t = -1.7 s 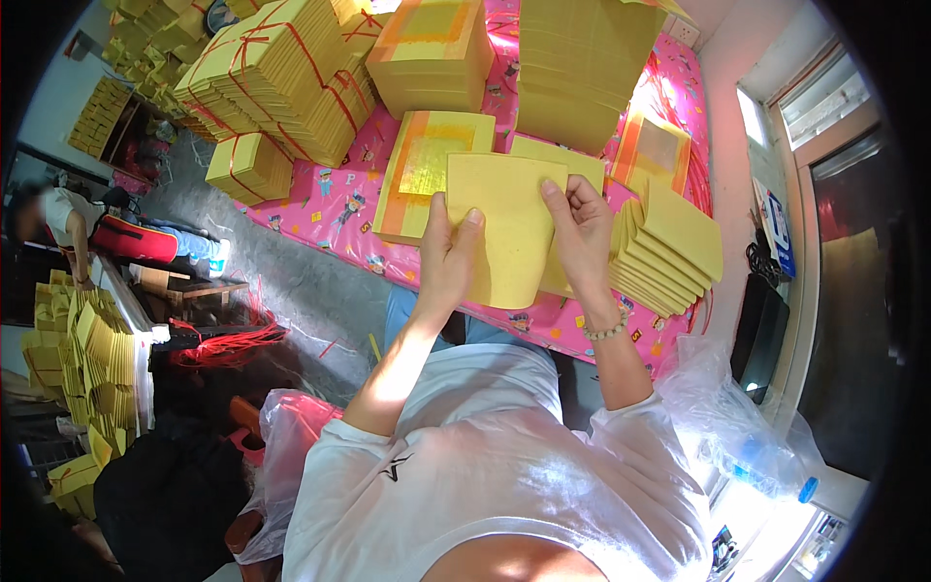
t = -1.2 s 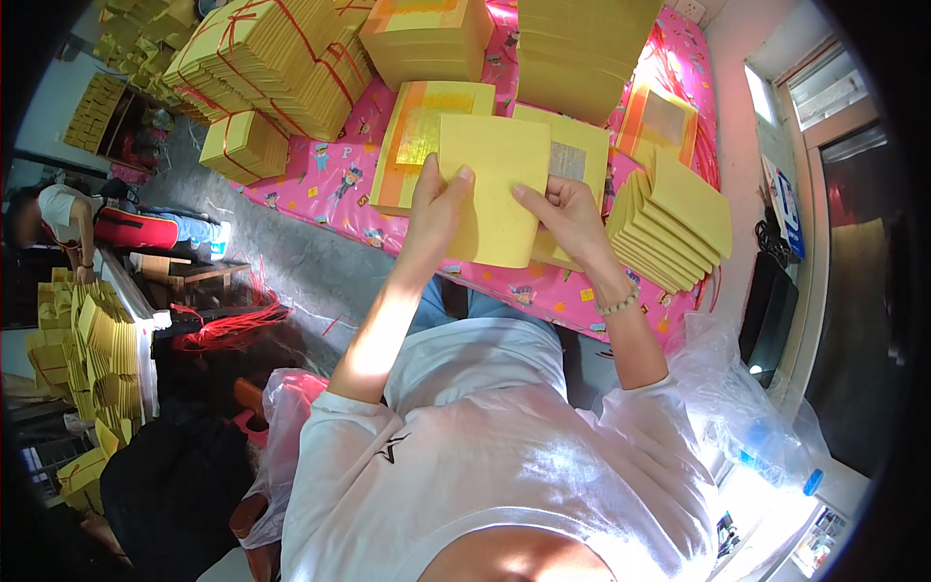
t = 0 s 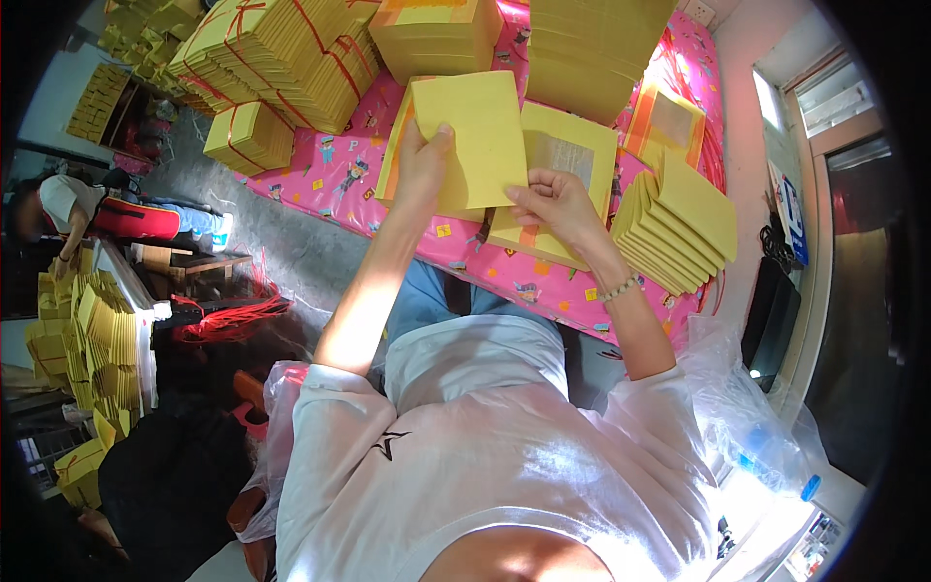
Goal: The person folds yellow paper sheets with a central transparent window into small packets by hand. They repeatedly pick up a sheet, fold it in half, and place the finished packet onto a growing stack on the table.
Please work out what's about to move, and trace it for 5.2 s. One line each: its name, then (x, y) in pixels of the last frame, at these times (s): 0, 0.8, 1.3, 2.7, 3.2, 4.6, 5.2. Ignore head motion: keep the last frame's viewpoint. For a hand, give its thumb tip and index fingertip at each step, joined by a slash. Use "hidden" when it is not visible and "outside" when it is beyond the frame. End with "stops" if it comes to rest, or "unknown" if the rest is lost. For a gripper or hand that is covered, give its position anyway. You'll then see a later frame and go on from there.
yellow paper sheets with gold foil panel: (471, 140) (487, 195) (470, 216) (336, 173) stops
yellow paper sheets with gold foil panel: (399, 140) (399, 140) (399, 140) (436, 136) (439, 138) (456, 142) (468, 144)
left hand: (451, 122)/(447, 109) (463, 178)/(461, 161) (447, 202)/(444, 177) (332, 191)/(310, 178) (388, 196)/(383, 177) (430, 161)/(415, 129) (446, 146)/(443, 119)
right hand: (509, 185)/(508, 190) (529, 156)/(527, 167) (504, 189)/(501, 195) (472, 191)/(480, 192) (472, 187)/(479, 188) (460, 183)/(469, 131) (475, 159)/(482, 123)

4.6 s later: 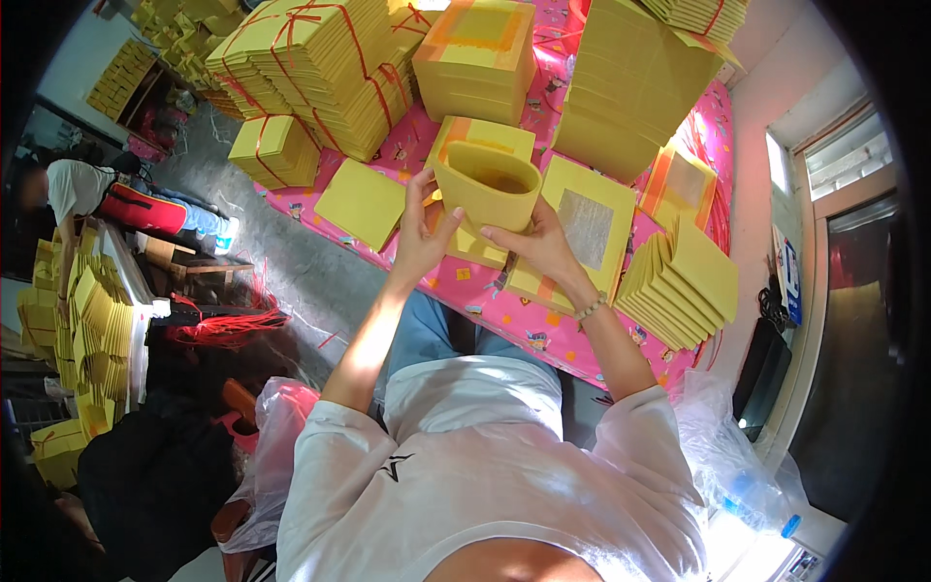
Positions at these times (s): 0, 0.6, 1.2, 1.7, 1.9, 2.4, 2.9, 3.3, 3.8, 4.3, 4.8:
yellow paper sheets with gold foil panel: (487, 189) (498, 194) (505, 203) (509, 205) (510, 207) (524, 219) (530, 243) (519, 250) (501, 262) (491, 261) (474, 249)
left hand: (460, 205)/(448, 171) (478, 194)/(477, 165) (491, 185)/(494, 182) (494, 186)/(497, 183) (495, 187)/(498, 183) (499, 210)/(496, 185) (497, 236)/(493, 211) (489, 238)/(486, 213) (476, 246)/(477, 220) (465, 245)/(465, 222) (448, 235)/(447, 205)
right hand: (487, 231)/(500, 179) (505, 210)/(513, 174) (524, 199)/(512, 195) (527, 200)/(515, 195) (528, 202)/(517, 194) (529, 235)/(530, 204) (543, 237)/(539, 219) (546, 223)/(539, 216) (535, 236)/(527, 242) (517, 252)/(511, 255) (503, 260)/(500, 265)

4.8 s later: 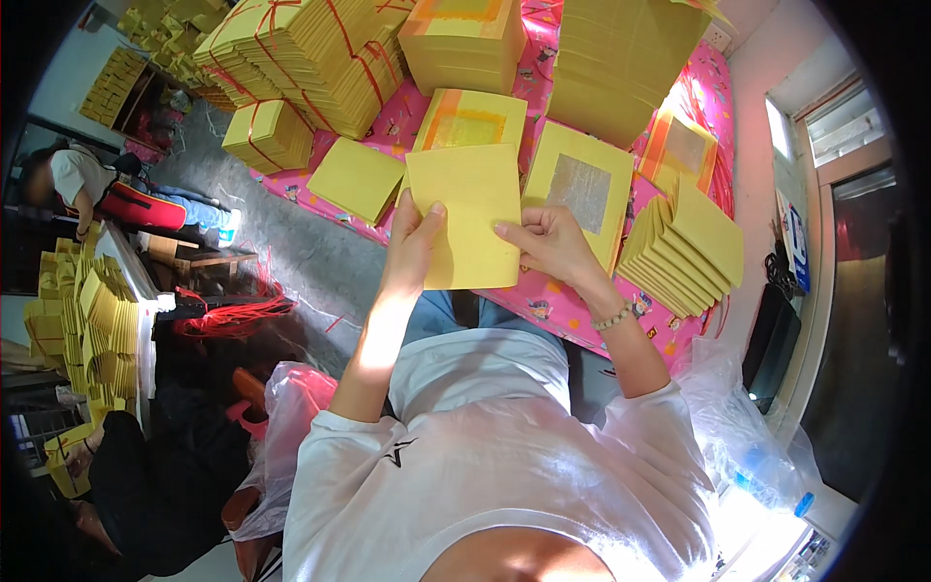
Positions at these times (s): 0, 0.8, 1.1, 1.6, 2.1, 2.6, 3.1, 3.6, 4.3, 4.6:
yellow paper sheets with gold foil panel: (467, 215) (410, 212) (359, 202) (348, 177) (355, 177) (352, 176) stops
yellow paper sheets with gold foil panel: (467, 131) (467, 131) (467, 131) (467, 131) (467, 131) (440, 151) (452, 138) (465, 162) (488, 172) (494, 176)
left hand: (441, 204)/(439, 175) (391, 216)/(383, 199) (336, 210)/(344, 198) (336, 181)/(333, 176) (340, 178)/(338, 176) (329, 185)/(307, 184) (441, 191)/(450, 176) (443, 195)/(449, 171) (475, 184)/(466, 152) (474, 177)/(471, 149)
right hand: (499, 227)/(497, 233) (475, 240)/(472, 235) (490, 219)/(491, 195) (483, 228)/(488, 194) (485, 225)/(489, 208) (486, 208)/(492, 207) (483, 197)/(492, 179) (489, 202)/(507, 134) (504, 196)/(507, 160) (513, 199)/(513, 167)

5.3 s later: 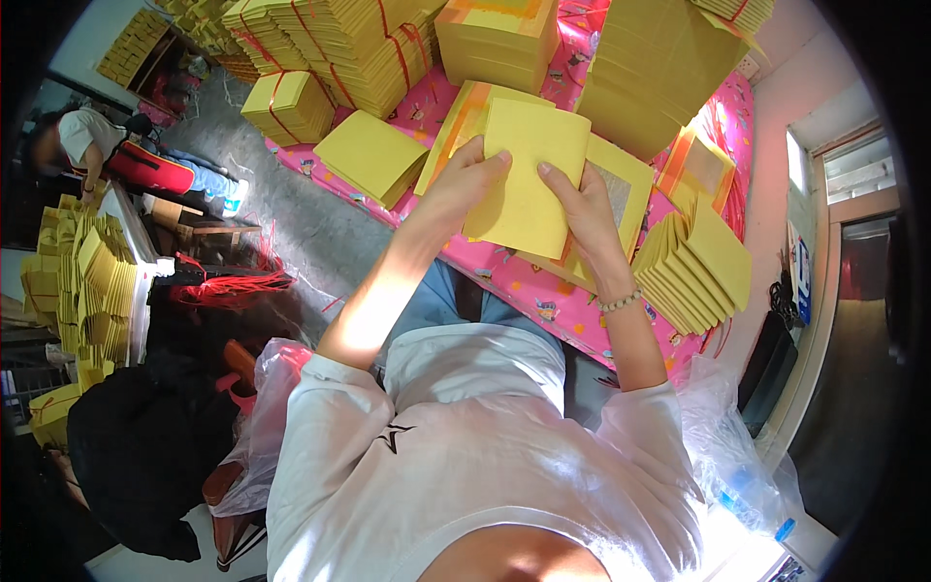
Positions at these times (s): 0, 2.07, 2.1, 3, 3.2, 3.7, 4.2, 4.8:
yellow paper sheets with gold foil panel: (529, 175) (529, 202) (528, 203) (497, 206) (487, 200) (446, 195) (397, 182) (367, 158)
left hand: (509, 151)/(516, 146) (501, 182)/(501, 159) (501, 184)/(500, 160) (470, 186)/(471, 164) (461, 181)/(462, 164) (419, 186)/(416, 169) (364, 181)/(363, 163) (345, 160)/(344, 153)
right hand: (542, 165)/(540, 152) (562, 173)/(553, 166) (563, 173)/(553, 166) (526, 208)/(518, 212) (513, 218)/(507, 222) (491, 237)/(493, 245) (478, 223)/(475, 213) (497, 220)/(504, 185)

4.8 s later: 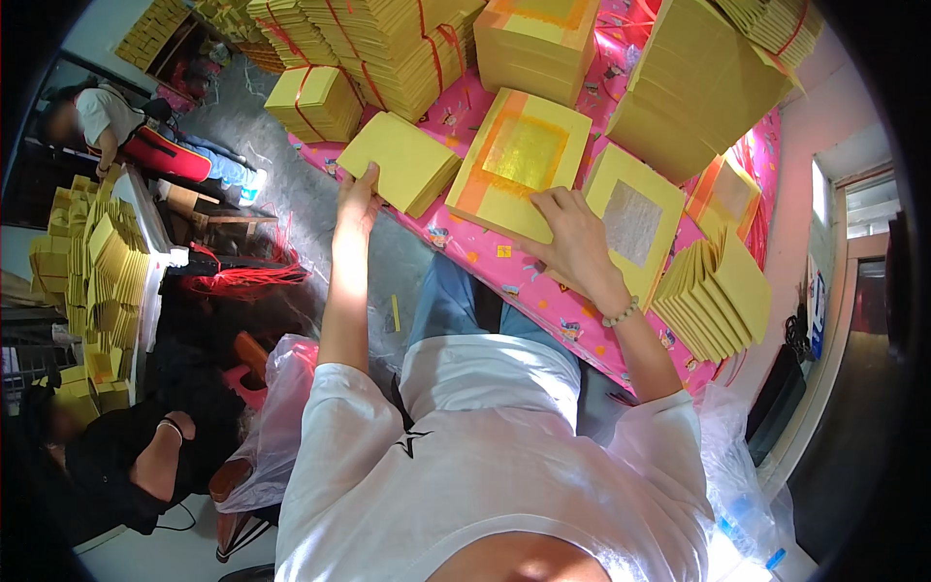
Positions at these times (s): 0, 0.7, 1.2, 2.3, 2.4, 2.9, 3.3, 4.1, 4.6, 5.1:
yellow paper sheets with gold foil panel: (522, 157) (521, 155) (521, 157) (531, 142) (533, 150) (552, 183) (556, 195) (555, 200) (557, 204) (580, 206)
left hand: (373, 161)/(371, 153) (384, 156)/(371, 153) (380, 162)/(344, 156) (480, 173)/(484, 158) (493, 179)/(499, 160) (511, 191)/(493, 151) (536, 204)/(528, 151) (540, 185)/(549, 173) (544, 186)/(552, 179) (558, 201)/(557, 171)
right hand: (528, 236)/(538, 201) (533, 217)/(541, 217) (533, 214)/(540, 216) (561, 183)/(615, 144) (565, 184)/(606, 143) (550, 213)/(559, 175) (559, 211)/(561, 184) (567, 201)/(560, 186) (573, 198)/(562, 186) (578, 218)/(587, 190)

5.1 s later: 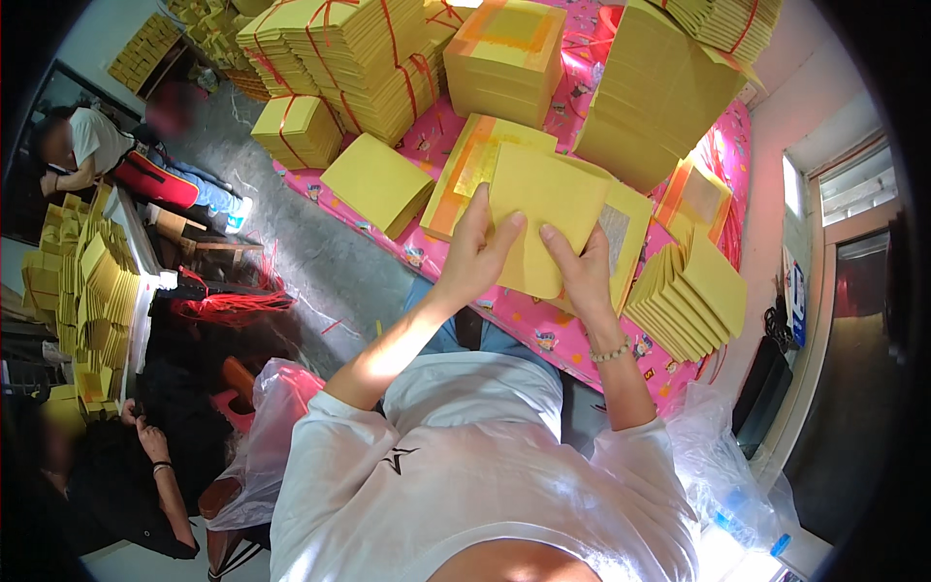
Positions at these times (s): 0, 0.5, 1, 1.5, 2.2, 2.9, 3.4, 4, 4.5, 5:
yellow paper sheets with gold foil panel: (544, 218) (543, 228) (525, 239) (512, 248) (484, 239) (429, 223) (362, 185) (376, 181) stops
left hand: (521, 214)/(520, 186) (522, 223)/(517, 190) (505, 224)/(502, 191) (494, 232)/(495, 208) (463, 227)/(462, 198) (404, 225)/(397, 204) (341, 192)/(341, 178) (360, 184)/(356, 176) (364, 183)/(354, 175) (360, 191)/(326, 177)
right hand: (542, 229)/(551, 203) (547, 232)/(550, 211) (554, 221)/(545, 215) (549, 226)/(539, 236) (508, 253)/(500, 254) (478, 260)/(475, 266) (503, 243)/(508, 222) (499, 251)/(509, 231) (506, 233)/(510, 233) (504, 231)/(510, 231)

